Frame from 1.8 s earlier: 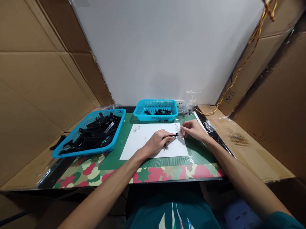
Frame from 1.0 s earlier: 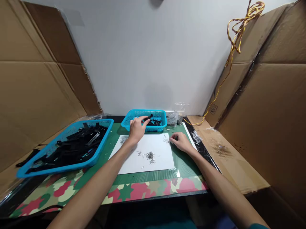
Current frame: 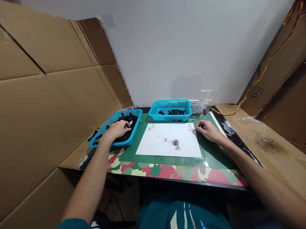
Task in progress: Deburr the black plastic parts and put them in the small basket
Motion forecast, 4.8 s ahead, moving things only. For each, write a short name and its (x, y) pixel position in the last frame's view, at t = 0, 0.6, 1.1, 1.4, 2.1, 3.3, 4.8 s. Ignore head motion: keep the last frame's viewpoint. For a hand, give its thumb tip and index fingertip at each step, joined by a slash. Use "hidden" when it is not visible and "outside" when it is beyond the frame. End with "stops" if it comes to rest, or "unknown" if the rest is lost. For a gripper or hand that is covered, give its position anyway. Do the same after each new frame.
black plastic part: hidden (125, 121) (172, 122) (180, 125) (179, 127) (184, 132) (184, 135)
left hand: (132, 130)/(130, 130) (130, 121)/(126, 122) (176, 124)/(176, 123) (185, 129)/(183, 127) (184, 129)/(183, 123) (186, 135)/(189, 127) (188, 138)/(187, 139)
right hand: (197, 127)/(198, 130) (194, 125)/(197, 128) (191, 132)/(195, 133) (189, 130)/(192, 132) (186, 135)/(190, 135) (191, 131)/(193, 133) (193, 129)/(197, 134)

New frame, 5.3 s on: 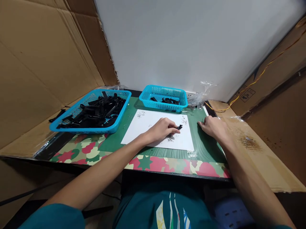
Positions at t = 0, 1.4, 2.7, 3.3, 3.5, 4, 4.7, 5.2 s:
black plastic part: (177, 128) (178, 128) (176, 114) (175, 115) (175, 115) (176, 117) stops
thin metal deburring tool: hidden (180, 125) (213, 124) stops
left hand: (181, 131)/(179, 133) (180, 130)/(178, 134) (175, 120)/(180, 121) (175, 121)/(177, 123) (175, 122)/(177, 124) (175, 123)/(177, 126) (180, 127)/(179, 128) (180, 123)/(178, 127)
right hand: (200, 122)/(204, 124) (183, 124)/(185, 126) (177, 134)/(176, 136) (177, 134)/(177, 135) (176, 135)/(176, 138) (177, 135)/(177, 136) (181, 123)/(181, 126) (181, 123)/(180, 123)

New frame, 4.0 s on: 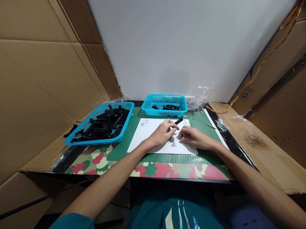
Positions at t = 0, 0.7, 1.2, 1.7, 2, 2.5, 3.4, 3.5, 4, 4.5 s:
left hand: (177, 128)/(180, 130) (182, 131)/(182, 132) (181, 128)/(180, 132) (180, 125)/(183, 130) (183, 130)/(178, 120) (184, 132)/(180, 119) (184, 132)/(183, 121) (184, 132)/(182, 121) (184, 132)/(183, 123) (183, 131)/(185, 125)
right hand: (180, 139)/(180, 140) (182, 127)/(183, 130) (183, 128)/(181, 128) (186, 127)/(184, 129) (187, 127)/(185, 129) (185, 129)/(181, 132) (184, 130)/(181, 132) (184, 130)/(181, 131) (185, 130)/(182, 133) (185, 129)/(181, 130)

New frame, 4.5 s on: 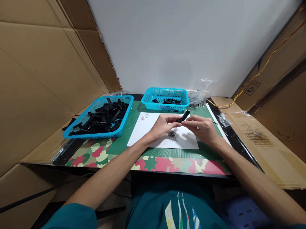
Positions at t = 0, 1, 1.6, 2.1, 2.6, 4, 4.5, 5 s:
black plastic part: (184, 118) (182, 126) (179, 127) (179, 127) (177, 126) (166, 97) hidden hidden
thin metal deburring tool: (214, 122) (209, 119) (181, 118) (177, 121) (180, 123) hidden hidden hidden
left hand: (183, 125)/(186, 119) (181, 128)/(180, 127) (182, 129)/(181, 128) (182, 130)/(183, 128) (181, 128)/(182, 128) (168, 99)/(170, 97) (146, 94)/(148, 95) (110, 123)/(109, 121)
right hand: (185, 124)/(181, 125) (214, 123)/(216, 123) (181, 121)/(184, 126) (181, 124)/(183, 128) (182, 125)/(182, 130) (191, 118)/(189, 119) (192, 119)/(189, 120) (191, 120)/(191, 122)

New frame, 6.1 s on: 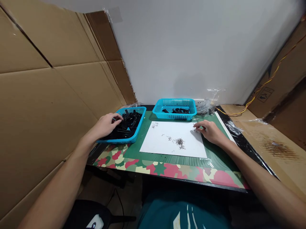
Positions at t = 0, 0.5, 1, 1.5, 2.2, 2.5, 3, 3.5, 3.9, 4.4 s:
black plastic part: (116, 119) (138, 107) (184, 120) (179, 117) (179, 122) (184, 123) (186, 121) (190, 124) (185, 127) (179, 119)
left hand: (123, 120)/(123, 120) (140, 102)/(140, 107) (183, 114)/(181, 117) (177, 114)/(177, 116) (182, 122)/(184, 123) (190, 127)/(189, 131) (188, 126)/(187, 130) (186, 125)/(188, 125) (187, 122)/(187, 123) (184, 121)/(183, 116)
right hand: (198, 128)/(193, 129) (198, 128)/(196, 133) (199, 126)/(193, 125) (200, 127)/(195, 127) (196, 124)/(196, 123) (192, 128)/(191, 126) (189, 128)/(189, 130) (195, 123)/(196, 125) (192, 127)/(193, 128) (194, 125)/(196, 127)

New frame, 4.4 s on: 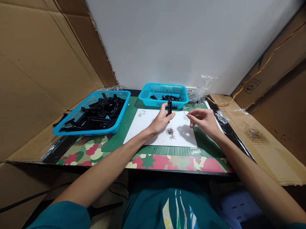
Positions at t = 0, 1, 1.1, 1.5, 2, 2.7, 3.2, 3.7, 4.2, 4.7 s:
black plastic part: (170, 109) (181, 126) (181, 126) (181, 127) (181, 128) (181, 129) (182, 127) (182, 125) (183, 126) (177, 117)
thin metal deburring tool: hidden hidden hidden hidden hidden hidden (201, 110) (191, 120) (190, 120) (189, 122)
left hand: (176, 111)/(174, 105) (184, 130)/(185, 130) (184, 130)/(185, 130) (184, 131)/(184, 132) (185, 133)/(181, 136) (183, 133)/(181, 135) (183, 131)/(183, 131) (183, 129)/(183, 131) (183, 129)/(183, 132) (179, 116)/(178, 119)
right hand: (186, 116)/(188, 118) (190, 125)/(190, 129) (190, 125)/(190, 129) (190, 126)/(190, 129) (189, 126)/(191, 130) (190, 118)/(193, 118) (197, 112)/(195, 114) (188, 119)/(190, 120) (187, 121)/(190, 123) (192, 118)/(200, 125)

